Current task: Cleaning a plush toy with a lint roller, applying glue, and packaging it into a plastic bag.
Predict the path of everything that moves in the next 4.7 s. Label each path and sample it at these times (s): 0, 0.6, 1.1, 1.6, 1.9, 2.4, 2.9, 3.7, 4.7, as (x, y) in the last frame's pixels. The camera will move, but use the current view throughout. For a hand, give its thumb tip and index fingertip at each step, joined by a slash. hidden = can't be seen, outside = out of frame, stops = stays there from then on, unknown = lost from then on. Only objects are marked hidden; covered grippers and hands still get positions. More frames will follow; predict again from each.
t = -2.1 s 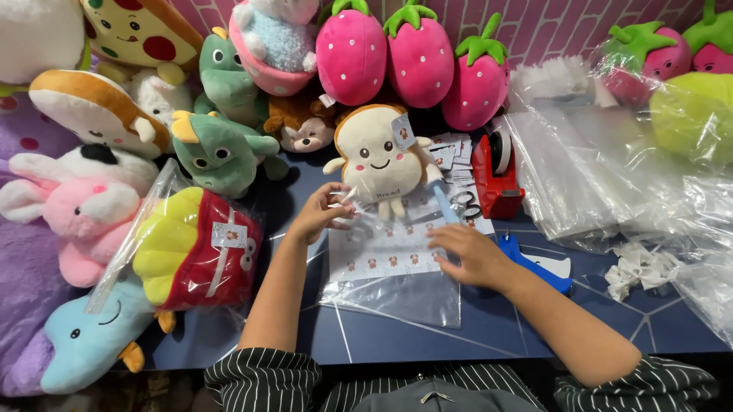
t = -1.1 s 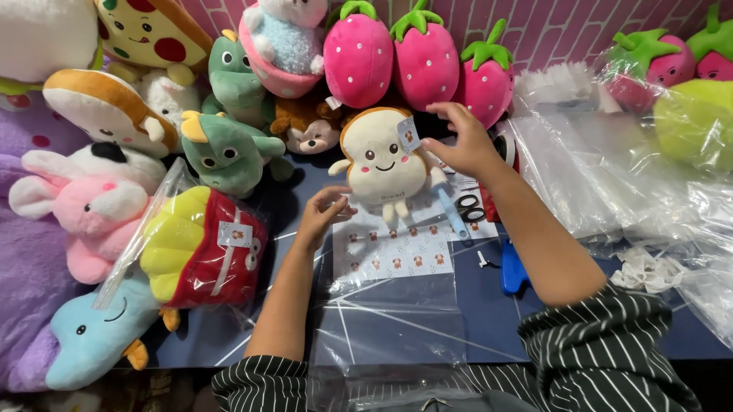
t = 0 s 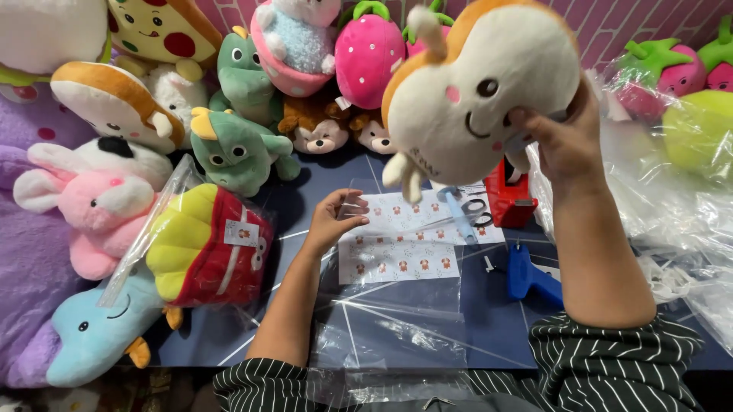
smiling toast plush toy: (481, 97) (428, 177) (437, 194) (412, 209) (417, 224) (400, 246) (411, 231) (417, 233) (407, 241)
clear plastic bag: (393, 298) (399, 307) (401, 307) (404, 308) (405, 299) (400, 299) (408, 286) (417, 271) (399, 247)
left hand: (368, 221)/(360, 195) (388, 236)/(376, 187) (386, 231)/(374, 186) (386, 247)/(378, 206) (384, 233)/(350, 171) (376, 226)/(370, 194) (379, 212)/(364, 195) (386, 200)/(381, 191) (373, 196)/(364, 199)
right hand: (511, 117)/(545, 55) (447, 200)/(474, 137) (458, 208)/(464, 149) (428, 217)/(436, 164) (430, 226)/(420, 160) (450, 205)/(445, 184) (467, 204)/(472, 187) (441, 199)/(441, 163) (491, 215)/(461, 161)

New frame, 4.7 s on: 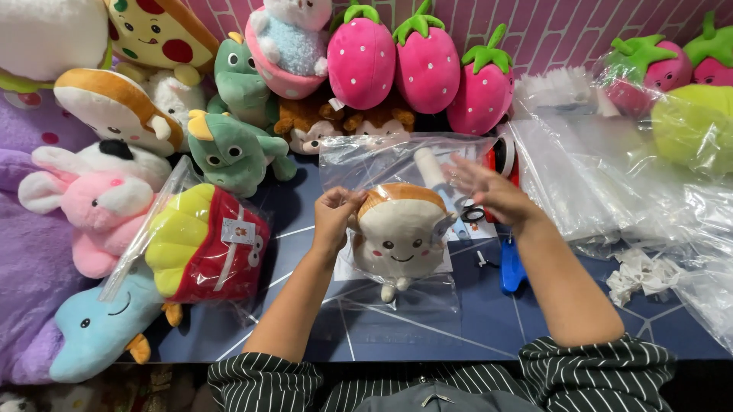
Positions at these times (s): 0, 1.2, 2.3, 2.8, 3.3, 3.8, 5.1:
smiling toast plush toy: (400, 235) (388, 167) (391, 205) (390, 213) (383, 221) (381, 200) (384, 195)
clear plastic bag: (392, 240) (396, 177) (398, 267) (398, 272) (386, 266) (398, 254) (393, 248)
left hand: (366, 191)/(357, 194) (355, 165)/(354, 149) (336, 203)/(333, 196) (358, 192)/(347, 178) (360, 221)/(333, 171) (358, 199)/(315, 167) (340, 288)/(351, 255)
right hand: (476, 204)/(450, 154) (436, 166)/(422, 152) (434, 233)/(430, 222) (418, 260)/(425, 217) (440, 167)/(442, 168) (435, 246)/(432, 243) (461, 297)/(446, 272)

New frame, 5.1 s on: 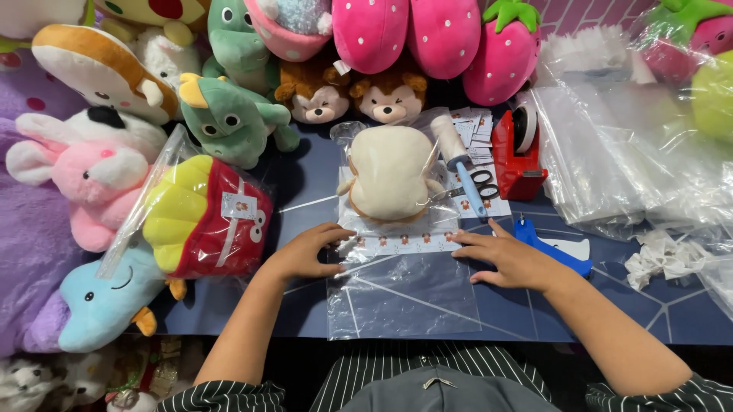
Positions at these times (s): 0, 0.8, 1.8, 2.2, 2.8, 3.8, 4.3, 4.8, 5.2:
clear plastic bag: (399, 229) (401, 230) (400, 217) (399, 196) stops
left hand: (342, 269)/(354, 235) (342, 266)/(344, 244) (345, 277)/(337, 259) (341, 243)/(340, 236) (341, 239)/(339, 226) (348, 286)/(349, 263) (345, 258)/(344, 262) (345, 256)/(345, 250) (347, 256)/(348, 251)
right hand: (468, 280)/(454, 255) (460, 255)/(448, 239) (469, 246)/(476, 249) (467, 239)/(469, 214) (455, 250)/(466, 224) (453, 283)/(448, 257) (461, 251)/(464, 256) (460, 250)/(470, 254) (460, 250)/(462, 247)

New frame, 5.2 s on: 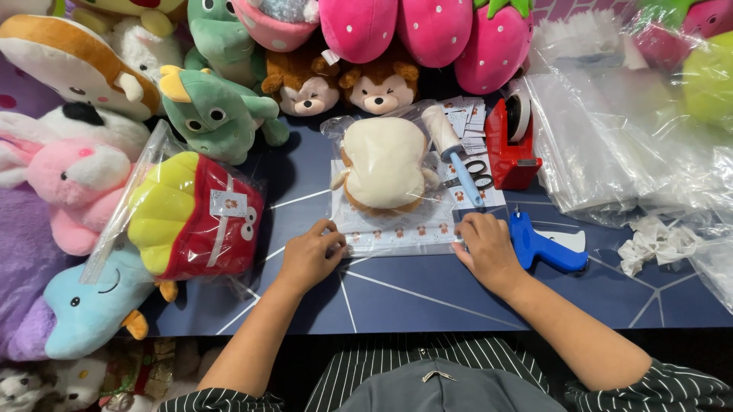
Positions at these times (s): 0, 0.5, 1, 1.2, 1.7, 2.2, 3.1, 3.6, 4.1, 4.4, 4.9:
clear plastic bag: (391, 187) (390, 186) (388, 181) (388, 182) (388, 183) (384, 178) (375, 179) stops
left hand: (341, 252)/(342, 247) (340, 262)/(342, 250) (334, 238)/(333, 232) (334, 241)/(338, 238) (341, 244)/(339, 243) (333, 225)/(330, 221) (347, 226)/(353, 223) (406, 221)/(403, 221) stops
right hand: (456, 242)/(458, 239) (452, 251)/(448, 249) (453, 231)/(449, 227) (452, 235)/(446, 232) (444, 240)/(446, 232) (449, 215)/(446, 209) (441, 205)/(445, 208) (447, 211)/(445, 214) (522, 150)/(527, 148) (523, 149)/(526, 156) (524, 163)/(532, 168)

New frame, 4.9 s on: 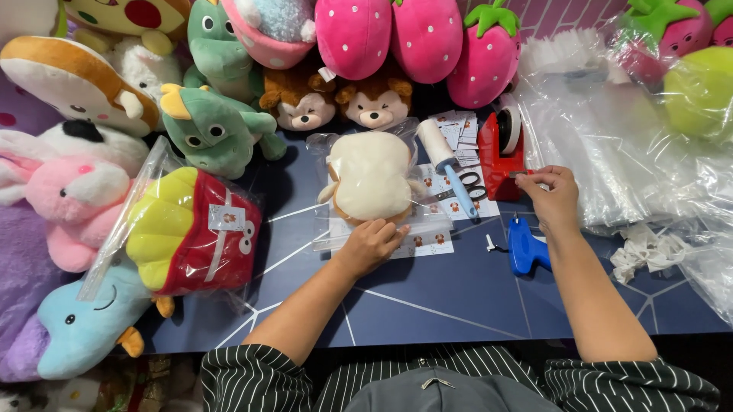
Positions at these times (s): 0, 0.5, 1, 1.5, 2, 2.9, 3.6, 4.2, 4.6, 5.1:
smiling toast plush toy: (370, 176) (370, 176) (370, 176) (370, 176) (370, 176) (384, 174) stops
clear plastic bag: (374, 188) (375, 187) (375, 189) (376, 189) (376, 189) (389, 186) stops
piece of clear tape: (519, 173) (520, 175) (433, 213) (427, 219) (426, 225) hidden hidden hidden hidden hidden
piece of clear tape: hidden hidden hidden hidden hidden hidden hidden (519, 173) (518, 176) (382, 229)
left hand: (405, 231)/(396, 233) (403, 233)/(402, 230) (406, 230)/(403, 229) (407, 230)/(399, 234) (404, 231)/(401, 230) (356, 245)/(360, 245) (365, 243)/(367, 245) (369, 243)/(372, 243) stops
right hand: (516, 174)/(524, 179) (517, 182)/(525, 182) (439, 217)/(439, 210) (426, 222)/(439, 212) (428, 223)/(427, 219) (466, 209)/(453, 202) (517, 157)/(523, 162) (516, 178)/(523, 182) (512, 185)/(520, 184) (384, 233)/(384, 222)

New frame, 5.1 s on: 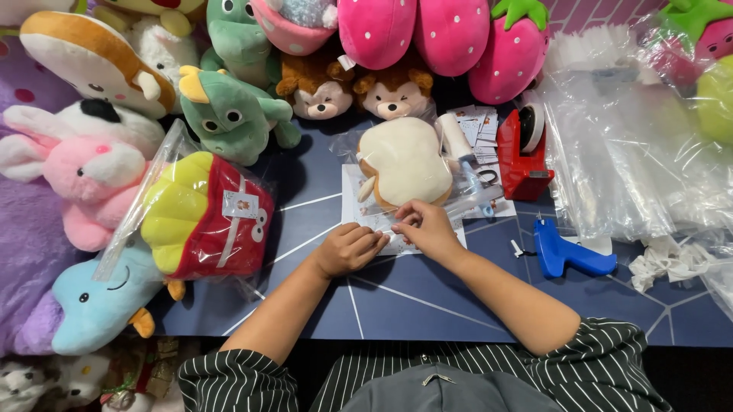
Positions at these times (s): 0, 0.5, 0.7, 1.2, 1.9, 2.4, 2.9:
smiling toast plush toy: (404, 164) (404, 164) (404, 164) (404, 165) (388, 166) (394, 176) (396, 180)
clear plastic bag: (408, 177) (407, 177) (407, 176) (407, 177) (391, 157) (392, 165) (396, 172)
left hand: (383, 235)/(385, 239) (383, 236)/(384, 239) (381, 236)/(383, 238) (381, 219)/(385, 208) (331, 113)/(331, 120) (337, 183)/(321, 130) (378, 236)/(346, 162)
right hand: (396, 228)/(396, 217) (392, 233)/(398, 223) (393, 241)/(392, 228) (395, 222)/(394, 222) (421, 220)/(453, 161) (425, 193)/(437, 159) (413, 223)/(434, 179)

